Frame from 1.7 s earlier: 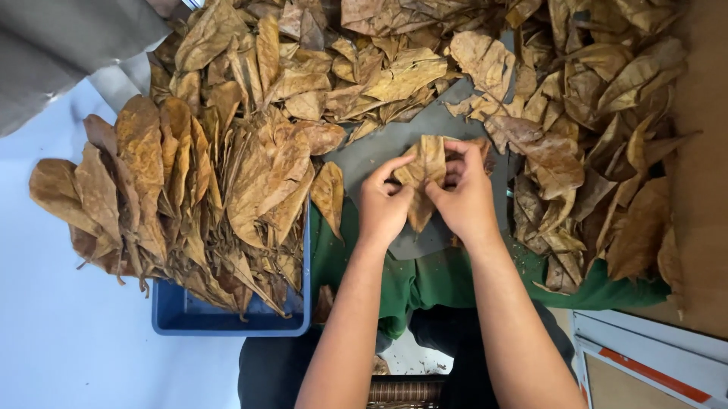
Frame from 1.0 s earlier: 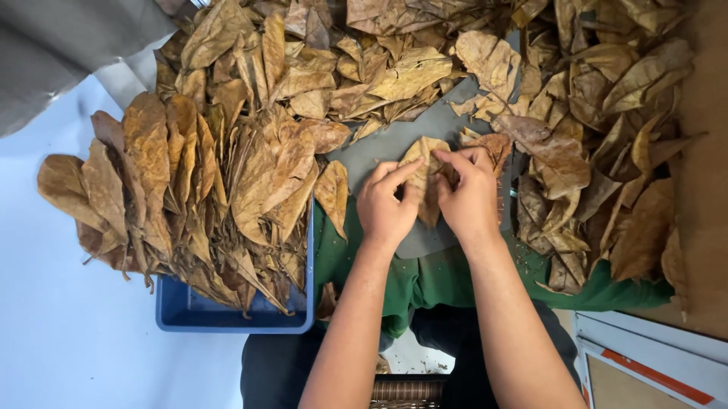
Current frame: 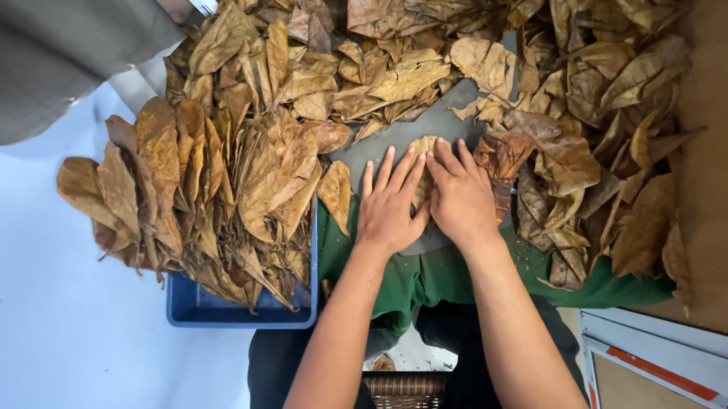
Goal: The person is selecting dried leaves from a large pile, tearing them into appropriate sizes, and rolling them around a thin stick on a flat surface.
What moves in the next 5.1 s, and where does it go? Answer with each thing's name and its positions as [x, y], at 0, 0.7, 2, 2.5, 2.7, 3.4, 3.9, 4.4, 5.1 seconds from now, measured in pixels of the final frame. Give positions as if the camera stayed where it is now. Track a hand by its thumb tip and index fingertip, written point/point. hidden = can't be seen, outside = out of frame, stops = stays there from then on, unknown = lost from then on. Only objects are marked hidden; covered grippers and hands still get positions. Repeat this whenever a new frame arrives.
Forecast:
yellow-tan oval dried leaf: [423, 173] [428, 179] [414, 179] [412, 181] [417, 169] [421, 167] [412, 177] [412, 184] [413, 184]
crumpled brown wad: [502, 161] [476, 168] [406, 150] [403, 140] [399, 192] [389, 208] [399, 147] [400, 139] [404, 137]
left hand: [429, 203]/[425, 157] [436, 205]/[419, 155] [435, 213]/[403, 166] [434, 218]/[400, 155] [433, 215]/[401, 155] [424, 206]/[398, 151] [436, 219]/[398, 158] [437, 223]/[397, 160] [438, 223]/[396, 154]
right hand: [438, 188]/[428, 160] [461, 191]/[480, 158] [429, 161]/[425, 156] [425, 142]/[418, 133] [423, 185]/[416, 177] [422, 208]/[416, 205] [424, 160]/[420, 148] [424, 144]/[419, 135] [426, 146]/[423, 135]

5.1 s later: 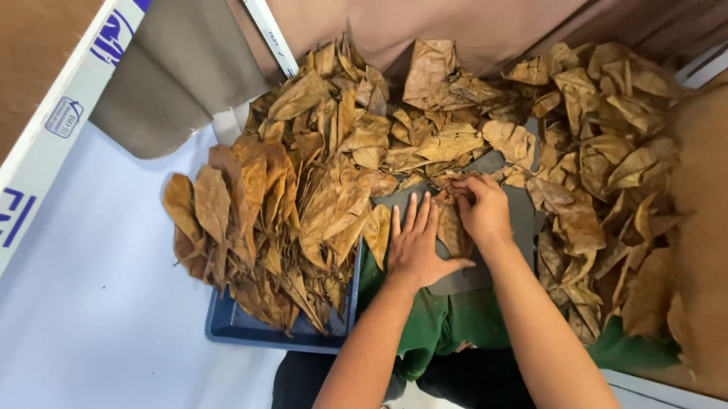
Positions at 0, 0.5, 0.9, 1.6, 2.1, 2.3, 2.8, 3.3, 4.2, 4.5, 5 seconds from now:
yellow-tan oval dried leaf: [452, 227] [450, 223] [458, 214] [457, 214] [452, 225] [456, 222] [458, 218] [452, 202] [456, 221] [449, 221] [446, 206]
crumpled brown wad: [449, 187] [448, 207] [447, 242] [446, 241] [450, 182] [477, 206] [508, 206] [511, 203] [508, 206] [485, 205] [420, 239]
left hand: [473, 263]/[437, 201] [473, 264]/[435, 199] [468, 261]/[433, 198] [469, 261]/[432, 199] [472, 263]/[434, 199] [472, 261]/[439, 199] [468, 258]/[462, 230] [474, 233]/[464, 207] [444, 235]/[451, 217] [460, 249]/[446, 212] [448, 251]/[443, 207]
right hand: [458, 198]/[457, 188] [456, 212]/[453, 208] [461, 251]/[456, 242] [459, 248]/[456, 244] [462, 193]/[457, 182] [484, 215]/[487, 203] [512, 218]/[520, 204] [517, 213]/[526, 197] [512, 215]/[519, 200] [490, 218]/[493, 203] [425, 248]/[423, 234]

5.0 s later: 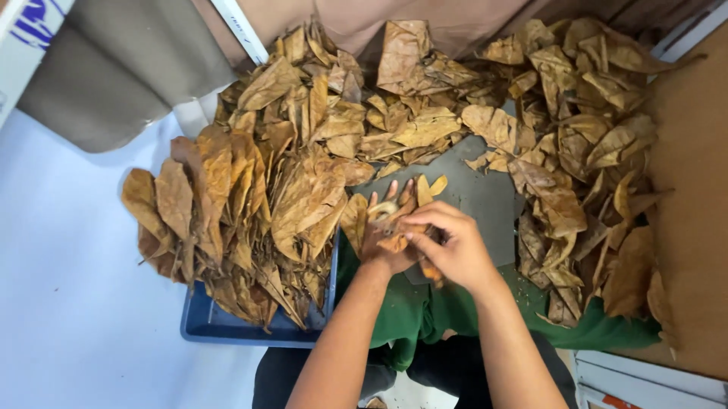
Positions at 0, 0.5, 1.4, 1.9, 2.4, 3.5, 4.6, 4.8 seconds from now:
crumpled brown wad: [398, 227] [435, 219] [420, 212] [420, 230] [424, 200] [419, 169] [429, 205] [423, 168]
left hand: [431, 239]/[425, 194] [438, 246]/[414, 186] [441, 244]/[413, 191] [433, 242]/[410, 184] [440, 245]/[413, 188] [439, 240]/[411, 183] stops
right hand: [404, 236]/[400, 221] [447, 227]/[442, 214] [431, 218]/[425, 214] [436, 237]/[429, 233] [432, 211]/[430, 202] [432, 171]/[422, 166] [440, 204]/[432, 202] [435, 167]/[426, 163]

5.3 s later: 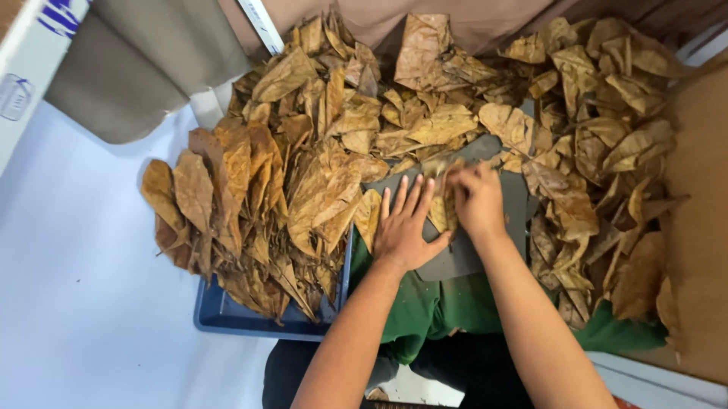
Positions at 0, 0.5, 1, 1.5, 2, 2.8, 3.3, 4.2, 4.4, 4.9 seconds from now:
yellow-tan oval dried leaf: [441, 204] [440, 195] [442, 195] [444, 190] [446, 182] [202, 156] [197, 161] [187, 171] stops
crumpled brown wad: [447, 175] [465, 195] [478, 197] stops
long yellow dried leaf: [442, 125] [442, 125] [442, 125] [442, 125] [442, 125] [442, 125] [442, 125] [446, 120] [450, 101] [456, 82]
left hand: [450, 232]/[434, 181] [451, 232]/[442, 198] [457, 243]/[446, 193] [452, 230]/[440, 205] [449, 222]/[446, 201] [208, 187]/[208, 174] [285, 131]/[278, 133] [403, 144]/[403, 143] [412, 119]/[414, 114] [419, 73]/[421, 70]
right hand: [454, 185]/[448, 187] [480, 202]/[474, 191] [492, 213]/[486, 200] stops

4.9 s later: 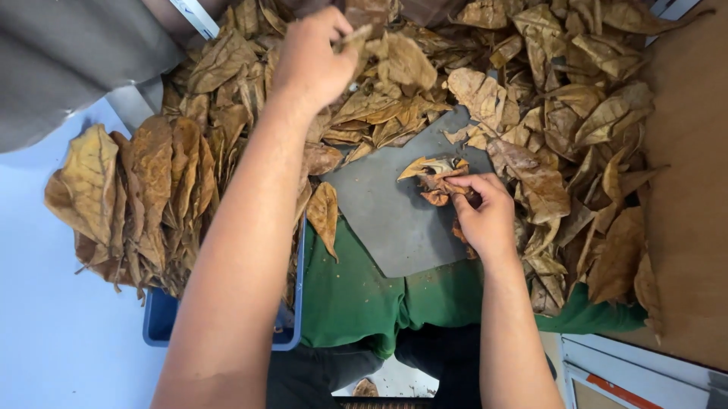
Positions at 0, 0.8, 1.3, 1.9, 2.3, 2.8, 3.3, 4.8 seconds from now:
crumpled brown wad: [440, 182] [440, 181] [441, 183] [442, 183] [443, 181] [477, 176] [477, 167] [412, 214]
long yellow dried leaf: [398, 57] [388, 93] hidden hidden hidden [393, 110] stops
small golden dried leaf: hidden hidden hidden [410, 38] [423, 48] [432, 215] [421, 210] [413, 201]
folded triangular tan leaf: hidden hidden hidden hidden [374, 136] [386, 152] stops
left hand: [354, 49]/[357, 45] [378, 119]/[363, 113] [388, 118]/[384, 113] [383, 56]/[387, 64] [403, 34]/[414, 45] [415, 227]/[416, 219] [396, 209]/[410, 206] [431, 257]/[401, 191]
right hand: [457, 197]/[449, 181] [457, 196]/[451, 179] [456, 196]/[452, 180] [457, 195]/[450, 182] [459, 195]/[454, 179] [481, 186]/[483, 167] [490, 181]/[494, 163] [422, 218]/[412, 216]

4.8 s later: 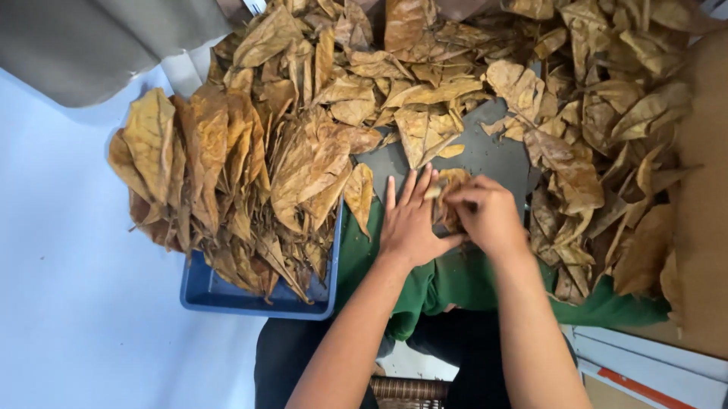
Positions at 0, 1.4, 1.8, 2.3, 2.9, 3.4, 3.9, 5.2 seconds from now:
crumpled brown wad: [447, 199] [444, 216] [459, 164] [455, 160] [452, 160] [499, 171] [515, 165] [437, 174]
small golden dried leaf: [452, 185] [455, 191] [454, 205] [453, 204] [450, 206] [459, 195] [463, 176] [440, 205]
left hand: [466, 241]/[439, 176] [467, 242]/[436, 175] [473, 243]/[439, 179] [472, 244]/[439, 177] [469, 241]/[440, 178] [469, 238]/[455, 186] [473, 204]/[463, 183] [452, 237]/[427, 188]
right hand: [456, 204]/[447, 201] [462, 222]/[455, 218] [467, 180]/[462, 172] [464, 168]/[461, 158] [459, 166]/[455, 156] [507, 188]/[509, 170] [524, 179]/[528, 162] [448, 187]/[441, 174]

